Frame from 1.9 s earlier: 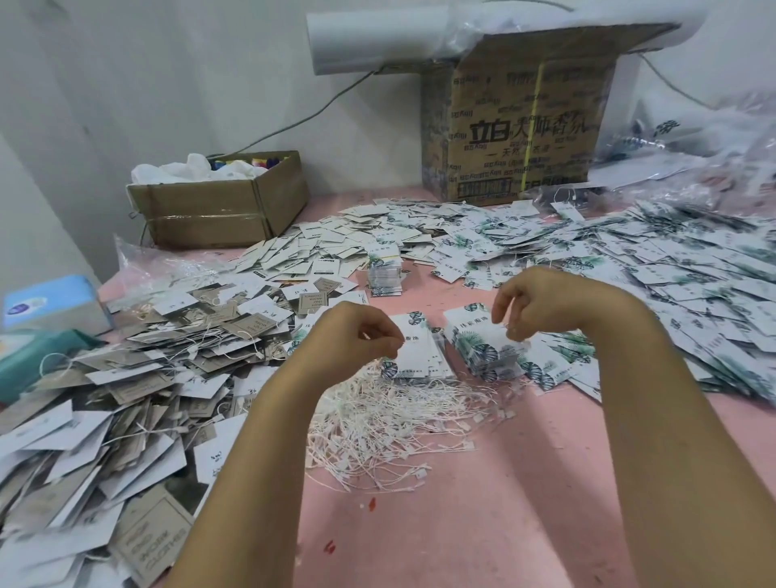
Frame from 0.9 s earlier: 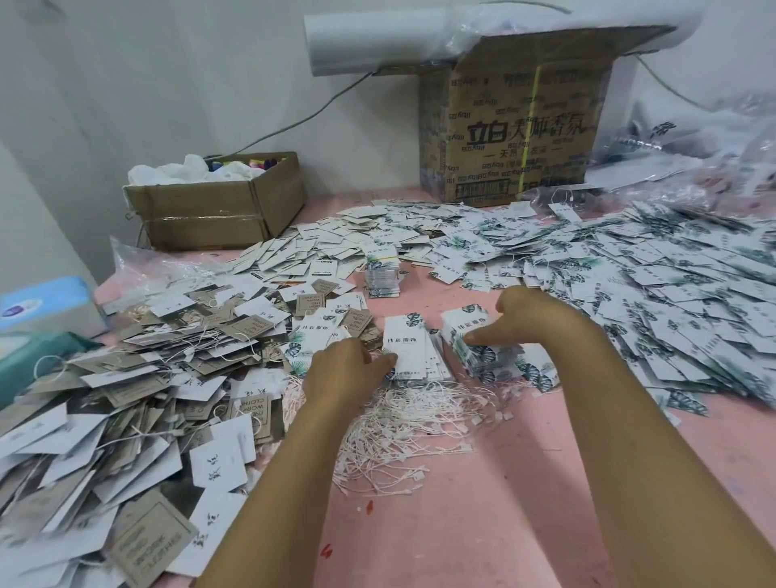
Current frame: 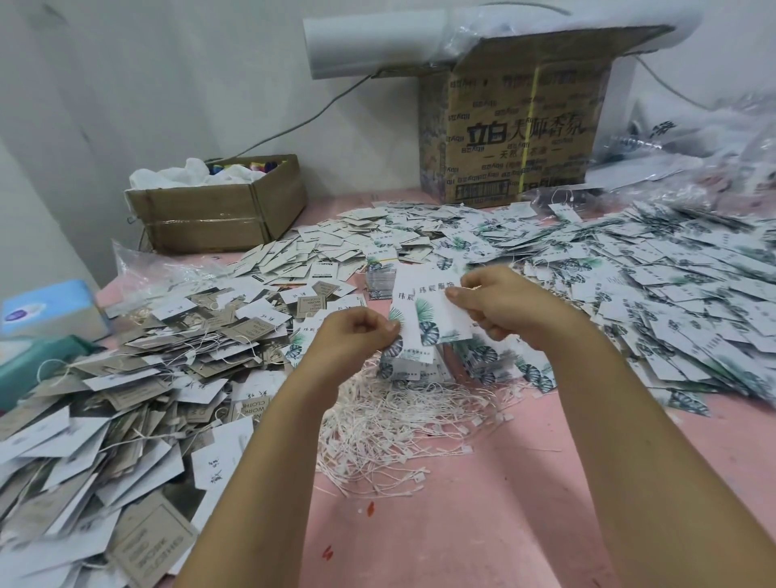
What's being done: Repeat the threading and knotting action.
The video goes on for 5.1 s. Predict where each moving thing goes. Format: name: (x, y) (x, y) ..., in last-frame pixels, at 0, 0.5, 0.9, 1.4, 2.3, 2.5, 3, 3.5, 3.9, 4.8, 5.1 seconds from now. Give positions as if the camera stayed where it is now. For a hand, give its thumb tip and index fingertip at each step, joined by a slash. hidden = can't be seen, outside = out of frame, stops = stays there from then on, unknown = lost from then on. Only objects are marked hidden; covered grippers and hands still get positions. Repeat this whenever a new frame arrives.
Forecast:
white leaf-print card tag: (405, 332) (404, 333) hidden hidden hidden hidden hidden (350, 336) (380, 351) (399, 363) (402, 365)
translucent leaf-print tag: (436, 306) (414, 325) (410, 328) (410, 335) (420, 340) (427, 332) (404, 333) (354, 332) (386, 350) (392, 351) (397, 352)
white tag string: hidden hidden hidden hidden hidden hidden (388, 296) (407, 283) (405, 270) (397, 289) (398, 297)
left hand: (398, 325)/(389, 332) (405, 302)/(403, 316) (388, 297)/(390, 293) (394, 296)/(400, 286) (397, 287)/(411, 286) (381, 286)/(405, 284) (375, 284)/(378, 294) (330, 285)/(332, 289) (377, 296)/(382, 283) (400, 298)/(389, 281) (410, 305)/(393, 289)
right hand: (444, 289)/(460, 304) (420, 300)/(436, 310) (422, 281)/(434, 288) (410, 281)/(413, 284) (409, 283)/(409, 291) (408, 279)/(407, 286) (389, 290)/(394, 300) (461, 262)/(451, 272) (431, 270)/(432, 271) (399, 290)/(398, 291) (403, 298)/(401, 291)

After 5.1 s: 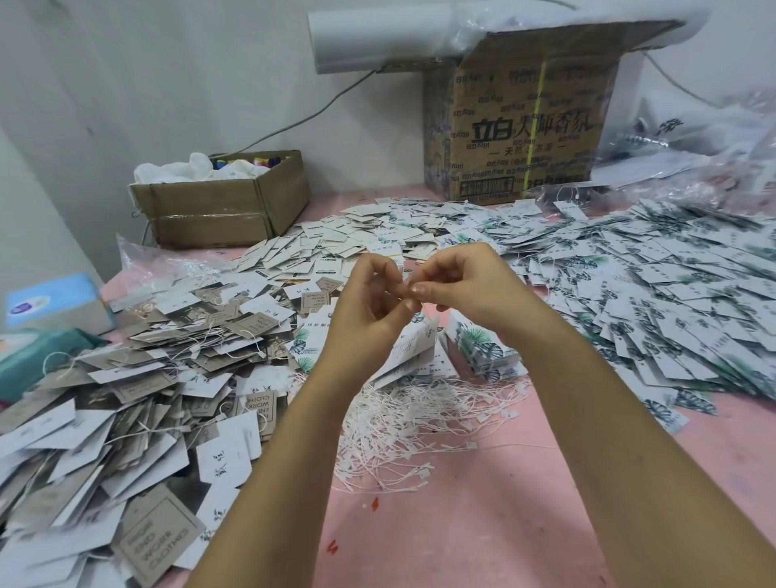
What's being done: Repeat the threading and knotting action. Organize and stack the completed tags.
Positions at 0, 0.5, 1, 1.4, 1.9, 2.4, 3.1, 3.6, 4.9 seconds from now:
white leaf-print card tag: (409, 360) (406, 362) (404, 361) (404, 360) (403, 359) (404, 358) (398, 360) (401, 329) (538, 306)
translucent leaf-print tag: (406, 346) (403, 349) (400, 348) (399, 347) (400, 346) (400, 347) (397, 347) (399, 327) (518, 291)
left hand: (416, 301)/(399, 284) (405, 291)/(385, 276) (402, 293)/(383, 278) (403, 294)/(386, 278) (402, 293)/(384, 276) (404, 294)/(387, 277) (408, 285)/(381, 268) (438, 344)/(404, 283) (439, 339)/(434, 332)
right hand: (409, 293)/(407, 287) (408, 285)/(407, 284) (411, 282)/(402, 283) (409, 279)/(402, 280) (409, 283)/(403, 275) (410, 283)/(406, 277) (405, 287)/(402, 284) (417, 258)/(413, 261) (538, 272)/(524, 279)

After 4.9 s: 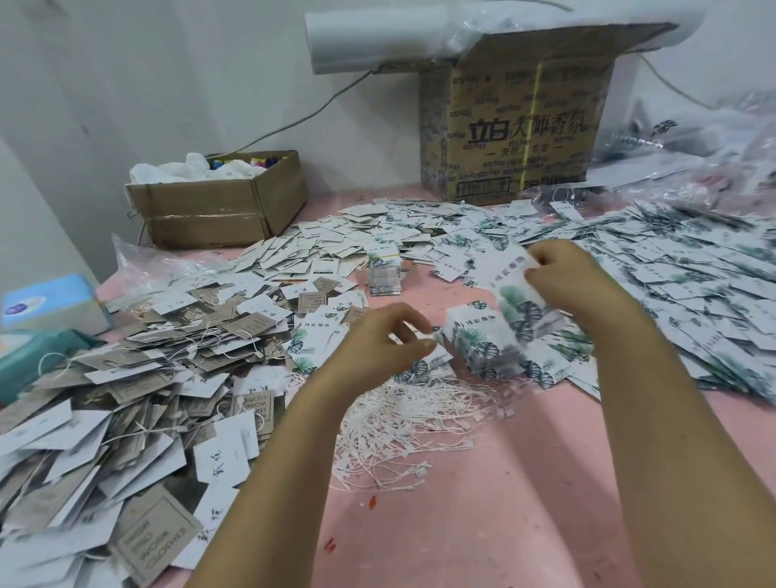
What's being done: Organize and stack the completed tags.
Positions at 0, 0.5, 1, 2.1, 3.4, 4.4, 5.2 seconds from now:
translucent leaf-print tag: (514, 291) (552, 360) (543, 374) (543, 374) (543, 374) (543, 374) hidden
white leaf-print card tag: (421, 356) (421, 356) (421, 356) (421, 356) (399, 339) (405, 334) hidden
translucent leaf-print tag: (479, 330) (479, 330) (479, 330) (479, 330) (476, 319) (421, 317) (431, 324)
white tag string: hidden hidden (467, 373) (422, 324) hidden hidden hidden
left hand: (436, 339)/(431, 331) (460, 387)/(465, 384) (455, 356)/(465, 368) (425, 324)/(428, 338) (390, 348)/(385, 354) (398, 298)/(403, 288) (405, 298)/(414, 276)
right hand: (534, 272)/(520, 279) (551, 338)/(546, 325) (479, 310)/(480, 316) (424, 350)/(402, 317) (481, 328)/(515, 315) (424, 293)/(446, 303) (421, 261)/(422, 253)

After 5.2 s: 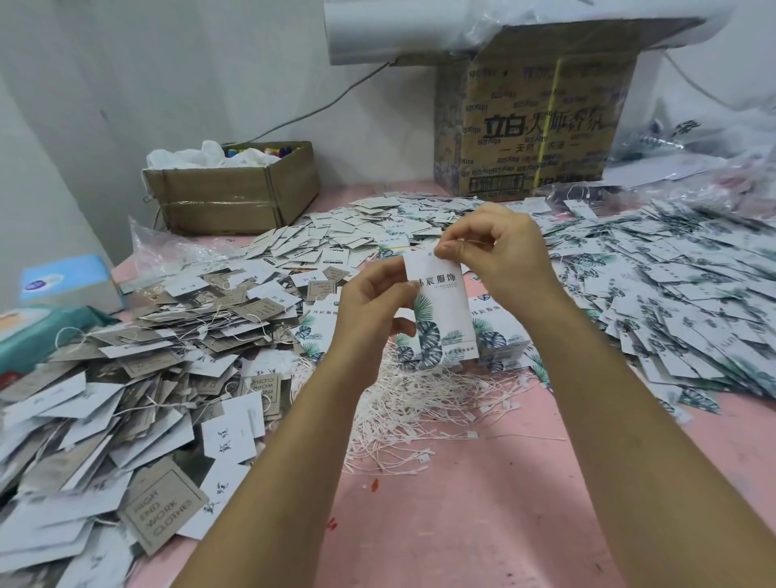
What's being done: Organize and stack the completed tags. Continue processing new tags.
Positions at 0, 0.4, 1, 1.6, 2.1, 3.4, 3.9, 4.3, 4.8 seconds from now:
translucent leaf-print tag: (440, 308) (453, 309) (439, 305) (431, 300) (425, 305) (418, 319) (413, 307) (420, 316) (413, 307)
white tag string: hidden hidden hidden hidden hidden (410, 252) (415, 254) (425, 263) (421, 278)
left hand: (415, 286)/(424, 263) (428, 291)/(439, 261) (422, 280)/(436, 254) (414, 265)/(438, 243) (407, 259)/(410, 254) (406, 258)/(404, 241) (423, 258)/(411, 245) (430, 272)/(423, 253) (430, 258)/(404, 244)
right hand: (432, 249)/(433, 240) (430, 253)/(439, 247) (443, 238)/(441, 240) (431, 236)/(435, 243) (402, 249)/(404, 248) (429, 249)/(426, 238) (415, 247)/(417, 251) (420, 267)/(422, 265) (421, 263)/(418, 263)

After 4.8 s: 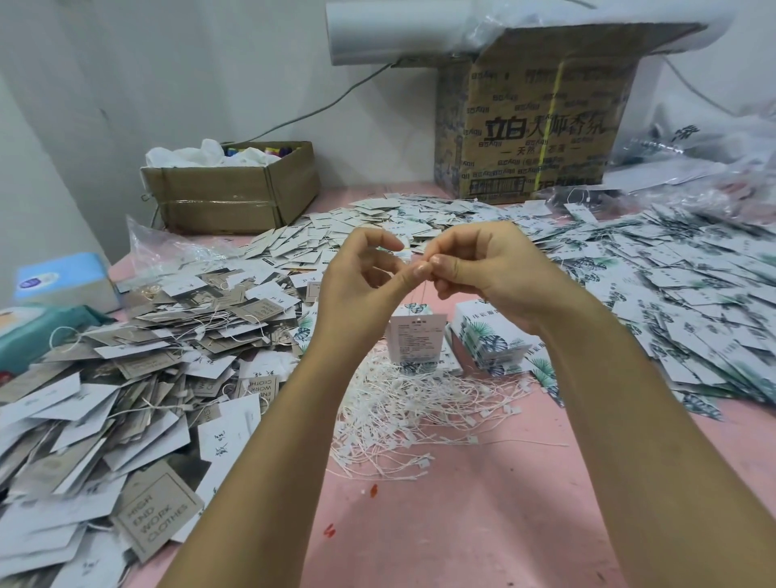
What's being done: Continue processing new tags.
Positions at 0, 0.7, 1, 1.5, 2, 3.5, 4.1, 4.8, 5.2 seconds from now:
white leaf-print card tag: (417, 341) (419, 315) (393, 269) (404, 303) (425, 223) hidden hidden hidden hidden
translucent leaf-print tag: (415, 310) (395, 275) (400, 261) (417, 272) (425, 268) (546, 360) hidden hidden hidden
white tag string: (423, 281) (413, 259) hidden hidden hidden hidden hidden hidden hidden
white tag string: hidden hidden hidden hidden hidden (438, 359) (421, 313) (420, 312) (444, 294)
left hand: (433, 261)/(406, 246) (386, 284)/(409, 253) (385, 251)/(372, 256) (373, 226)/(385, 247) (418, 276)/(412, 301) (434, 342)/(436, 351) (428, 319)/(432, 318) (433, 324)/(427, 313) (422, 331)/(423, 339)
right hand: (423, 266)/(420, 265) (430, 261)/(417, 262) (414, 277)/(389, 277) (432, 270)/(423, 287) (447, 261)/(431, 264) (532, 295)/(522, 297) (424, 330)/(430, 332) (426, 319)/(429, 328) (476, 252)/(483, 271)

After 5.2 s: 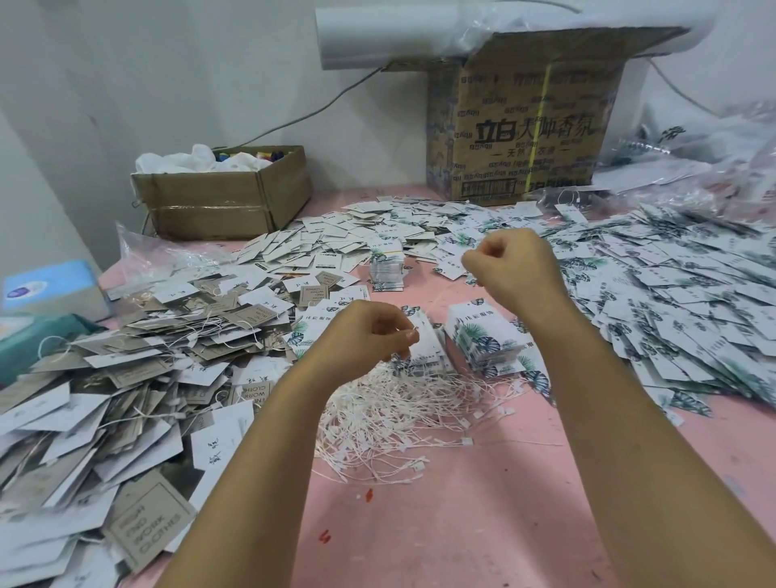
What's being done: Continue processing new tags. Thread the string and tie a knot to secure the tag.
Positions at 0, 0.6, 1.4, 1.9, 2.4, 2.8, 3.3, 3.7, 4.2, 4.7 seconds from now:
white leaf-print card tag: (420, 339) (420, 339) (420, 339) (393, 332) (400, 330) (410, 326) (411, 320) (410, 322) (405, 308) (411, 309)
translucent leaf-print tag: (483, 330) (483, 330) (483, 330) (483, 330) (472, 315) (477, 316) (483, 290) (428, 299) (412, 317) (416, 321)
white tag string: (436, 297) (407, 319) hidden hidden hidden hidden hidden hidden hidden hidden
left hand: (415, 334)/(416, 342) (412, 310)/(415, 328) (401, 382)/(405, 386) (388, 327)/(375, 335) (384, 335)/(380, 323) (392, 334)/(388, 326) (396, 333)/(390, 325) (408, 325)/(399, 310) (395, 297)/(405, 287) (407, 311)/(419, 301)
right hand: (467, 255)/(474, 273) (407, 330)/(386, 291) (424, 357)/(416, 341) (411, 353)/(401, 346) (451, 329)/(493, 328) (477, 321)/(502, 319) (493, 293)/(508, 296) (423, 295)/(436, 301) (407, 294)/(416, 307) (428, 276)/(416, 273)

